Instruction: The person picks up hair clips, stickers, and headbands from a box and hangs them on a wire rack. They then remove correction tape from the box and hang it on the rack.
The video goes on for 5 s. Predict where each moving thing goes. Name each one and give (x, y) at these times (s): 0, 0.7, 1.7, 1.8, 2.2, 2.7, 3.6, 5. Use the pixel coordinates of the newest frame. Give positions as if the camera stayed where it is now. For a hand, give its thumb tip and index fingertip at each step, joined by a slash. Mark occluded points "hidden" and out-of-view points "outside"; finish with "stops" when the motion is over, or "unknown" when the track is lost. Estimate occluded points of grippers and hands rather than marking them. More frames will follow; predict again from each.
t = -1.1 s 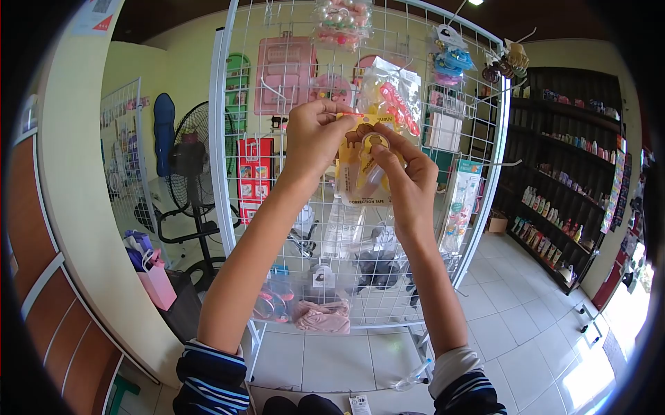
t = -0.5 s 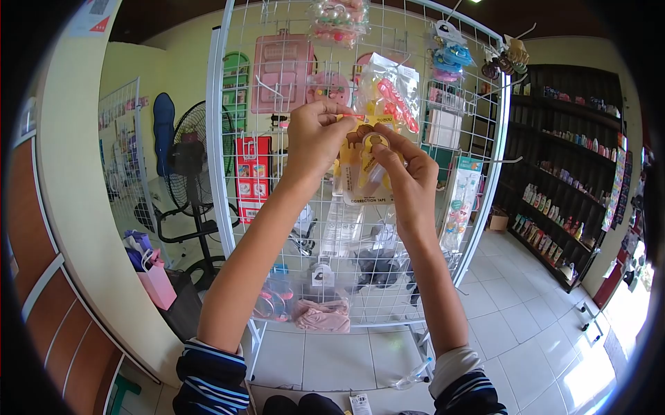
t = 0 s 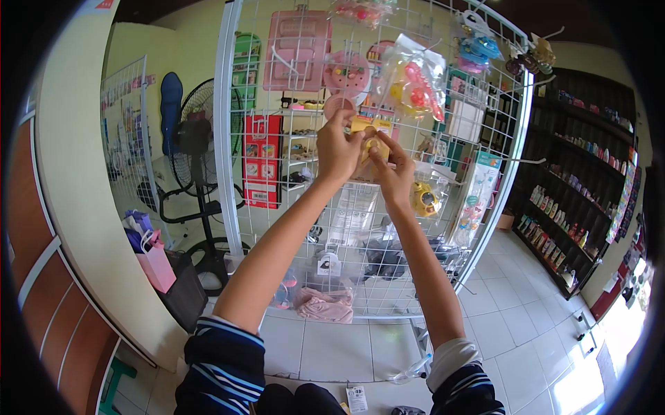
yellow correction tape pack: (356, 398) (356, 398) (319, 375) (312, 366) (343, 266) (389, 138) (369, 154) hidden
yellow correction tape pack: hidden (347, 410) (347, 410) (347, 410) (347, 410) hidden hidden (367, 380)
left hand: (362, 131)/(354, 115) (273, 320)/(265, 303) (323, 378)/(308, 371) (313, 366)/(313, 363) (335, 270)/(324, 242) (384, 129)/(367, 83) (363, 153)/(358, 121) (306, 366)/(299, 354)
right hand: (371, 152)/(380, 134) (368, 342)/(375, 335) (321, 384)/(323, 382) (310, 386)/(312, 381) (338, 290)/(356, 256) (387, 162)/(419, 120) (372, 172)/(390, 149) (360, 387)/(380, 371)

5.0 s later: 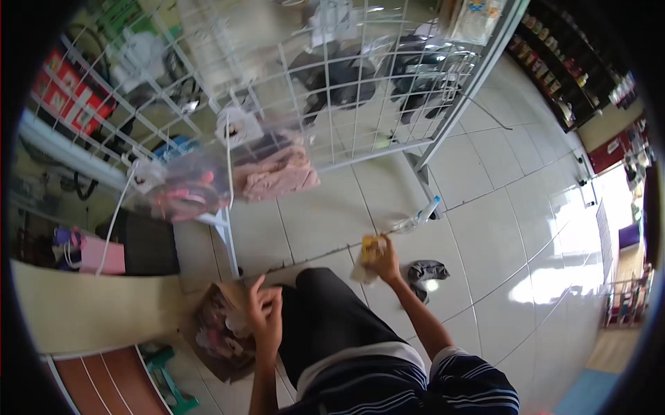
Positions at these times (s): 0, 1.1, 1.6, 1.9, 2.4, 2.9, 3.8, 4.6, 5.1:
yellow correction tape pack: (368, 257) hidden hidden hidden (222, 355) (237, 351) (266, 337) (253, 331) (245, 343)
white-backed correction tape pack: (361, 272) (244, 333) (239, 330) (219, 335) (173, 339) (196, 334) (234, 322) (235, 324) hidden
left hand: (278, 294)/(263, 277) (217, 345)/(246, 298) (221, 340)/(243, 299) (232, 359)/(220, 303) (215, 374)/(199, 322) (235, 369)/(230, 321) (268, 354)/(264, 319) (265, 350)/(274, 335) (244, 360)/(245, 325)

